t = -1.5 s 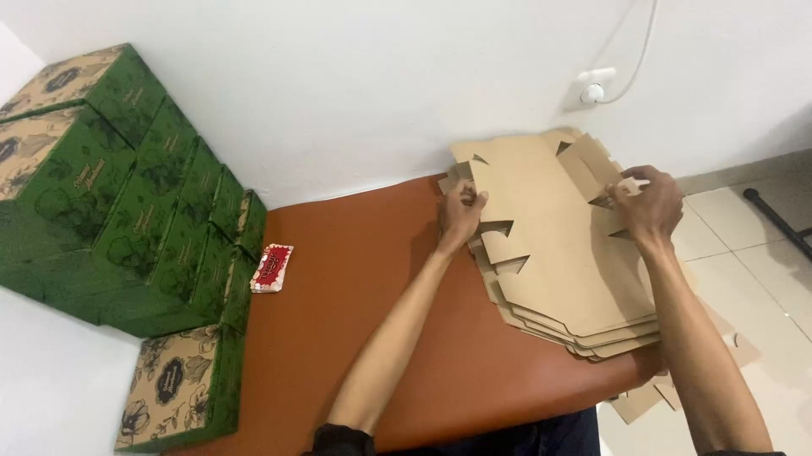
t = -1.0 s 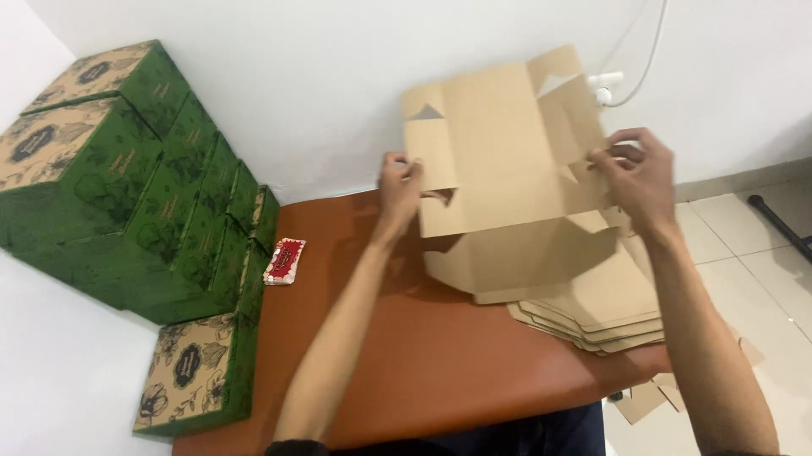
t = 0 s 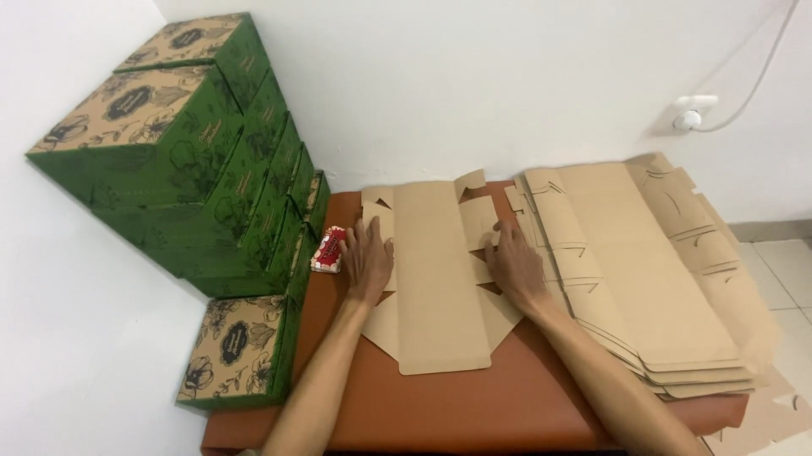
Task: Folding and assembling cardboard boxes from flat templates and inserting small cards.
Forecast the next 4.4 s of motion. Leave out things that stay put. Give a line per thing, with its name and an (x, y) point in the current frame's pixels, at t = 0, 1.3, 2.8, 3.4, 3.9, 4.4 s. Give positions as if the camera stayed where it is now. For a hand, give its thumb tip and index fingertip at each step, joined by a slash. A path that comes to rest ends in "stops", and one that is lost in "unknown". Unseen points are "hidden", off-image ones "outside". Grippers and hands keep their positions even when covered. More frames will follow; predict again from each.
left hand: (390, 242)/(377, 219) (438, 296)/(426, 249) (438, 295)/(426, 249) (406, 243)/(393, 268) (408, 280)/(382, 297) (424, 318)/(427, 300)
right hand: (491, 243)/(500, 230) (487, 239)/(500, 253) (464, 324)/(454, 302) (459, 325)/(453, 301) (457, 320)/(454, 297) (457, 314)/(456, 294)

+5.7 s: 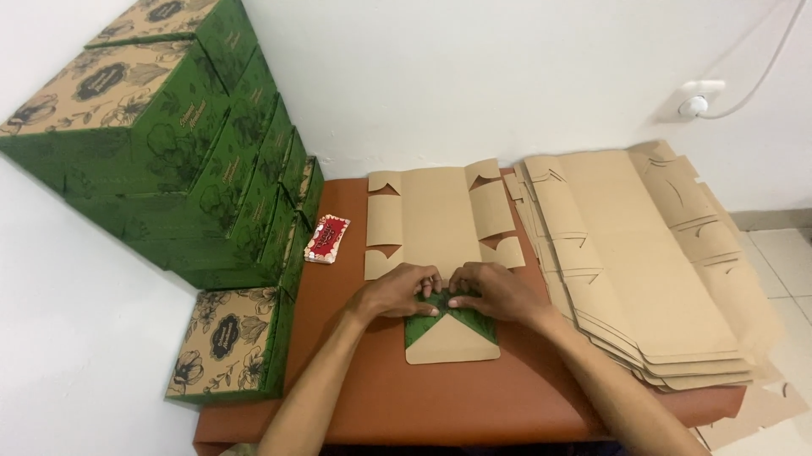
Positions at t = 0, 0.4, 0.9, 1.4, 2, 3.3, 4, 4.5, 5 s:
left hand: (433, 313)/(433, 293) (445, 320)/(439, 289) (399, 316)/(412, 303) (422, 378)/(420, 330) (422, 345)/(416, 320) (429, 316)/(440, 276) (392, 247)/(391, 239) (385, 243)/(391, 230) (421, 271)/(428, 258)
right hand: (455, 307)/(457, 292) (449, 316)/(450, 283) (505, 312)/(492, 299) (478, 375)/(464, 316) (472, 340)/(469, 313) (466, 263)/(457, 255) (456, 269)/(454, 262) stops

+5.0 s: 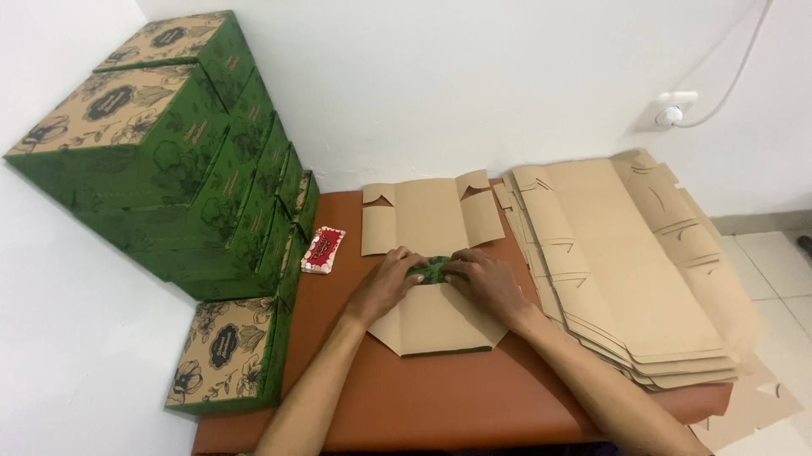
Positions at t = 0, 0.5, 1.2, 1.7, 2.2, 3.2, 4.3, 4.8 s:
cardboard box template with green floral print: (434, 261) (433, 261) (437, 263) (435, 257) (442, 244) (440, 233) (439, 248) (438, 248)
left hand: (417, 278)/(425, 266) (413, 278)/(420, 241) (402, 292)/(410, 279) (427, 337)/(430, 329) (425, 278)/(420, 255) (384, 226)/(374, 208) (417, 258)/(405, 240) (425, 267)/(427, 237)
right hand: (451, 277)/(448, 270) (452, 276)/(451, 240) (476, 283)/(467, 273) (466, 303)/(458, 292) (494, 270)/(487, 259) (502, 239)/(506, 222) (459, 256)/(482, 235) (453, 262)/(456, 236)

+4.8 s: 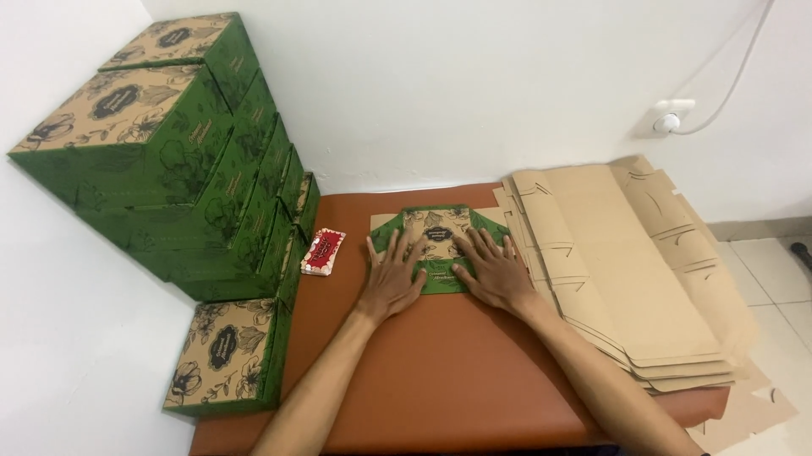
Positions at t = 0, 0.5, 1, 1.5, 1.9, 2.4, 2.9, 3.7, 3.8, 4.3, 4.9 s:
cardboard box template with green floral print: (438, 251) (437, 252) (440, 253) (443, 253) (443, 259) (441, 268) (436, 268) (448, 319) (450, 313) (443, 297) (440, 282)
left hand: (424, 269)/(426, 240) (437, 272)/(427, 242) (419, 263)/(395, 223) (408, 246)/(396, 228) (379, 254)/(397, 262) (420, 280)/(418, 279) (459, 301)/(447, 271) (416, 359)/(429, 315) (434, 359)/(429, 307) (419, 323)/(425, 285) (374, 258)/(383, 232)
right hand: (452, 265)/(455, 239) (447, 271)/(455, 239) (461, 258)/(482, 220) (489, 244)/(491, 217) (501, 262)/(487, 254) (474, 292)/(473, 287) (466, 264)/(472, 267) (448, 302)/(431, 293) (450, 301)/(436, 288) (458, 291)/(449, 271) (463, 294)/(455, 259)

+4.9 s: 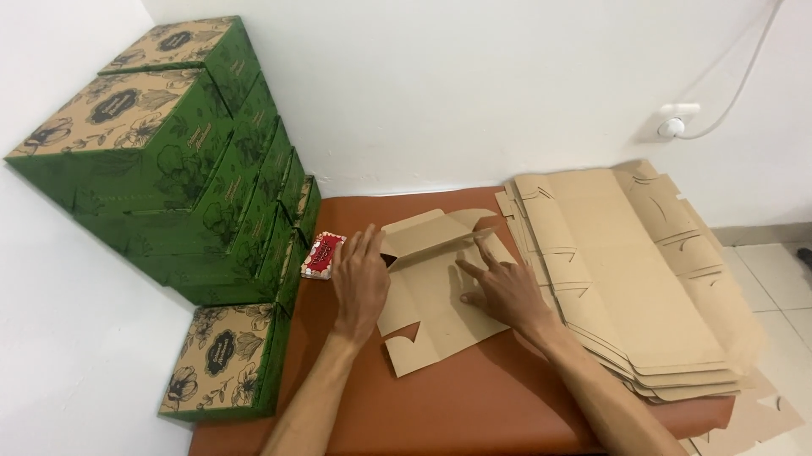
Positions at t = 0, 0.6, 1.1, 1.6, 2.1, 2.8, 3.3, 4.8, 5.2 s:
cardboard box template with green floral print: (441, 285) (437, 273) (439, 268) stops
left hand: (375, 261)/(384, 234) (413, 269)/(421, 245) (414, 271)/(417, 250) (430, 316)/(426, 272) (430, 315)/(427, 271) (399, 265)/(383, 284) (409, 278)/(409, 287) (389, 356)/(390, 323) (418, 349)/(414, 316)
right hand: (465, 298)/(457, 262) (459, 296)/(452, 270) (494, 268)/(495, 264) (497, 284)/(511, 281) (469, 297)/(464, 283) (460, 329)/(454, 320) (459, 329)/(455, 322) (488, 339)/(494, 317) (483, 341)/(467, 307)

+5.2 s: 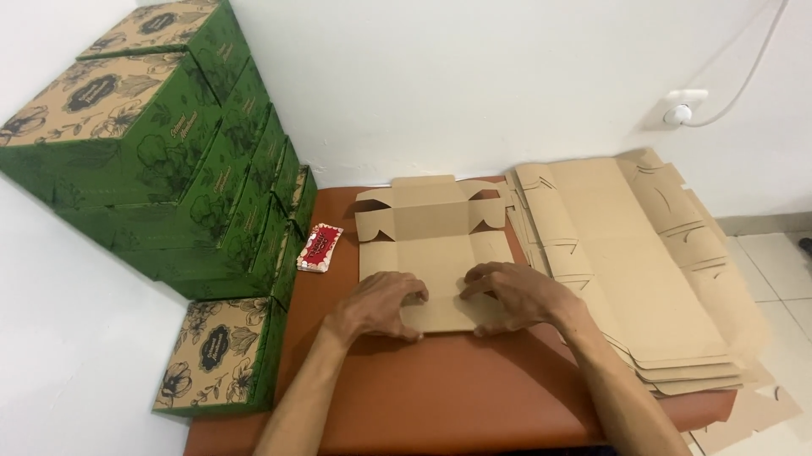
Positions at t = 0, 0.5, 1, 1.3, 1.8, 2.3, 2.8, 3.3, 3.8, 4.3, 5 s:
cardboard box template with green floral print: (434, 256) (432, 240) (430, 241) (429, 240) (432, 242) (435, 256) stops
left hand: (415, 341)/(411, 308) (412, 266)/(424, 249) (421, 274)/(419, 247) (420, 274)/(418, 247) (437, 303)/(429, 295) (428, 323)/(438, 280) (428, 325)/(438, 282) (427, 325)/(437, 282) (426, 326)/(437, 283) (427, 324)/(438, 282) (385, 249)/(399, 239)
right hand: (480, 333)/(465, 298) (465, 258)/(458, 244) (443, 279)/(443, 244) (440, 282)/(442, 245) (475, 259)/(490, 275) (483, 252)/(503, 245) (487, 227)/(493, 224) (486, 236)/(496, 200) (498, 221)/(513, 202) (487, 222)/(491, 206) (448, 260)/(443, 248)

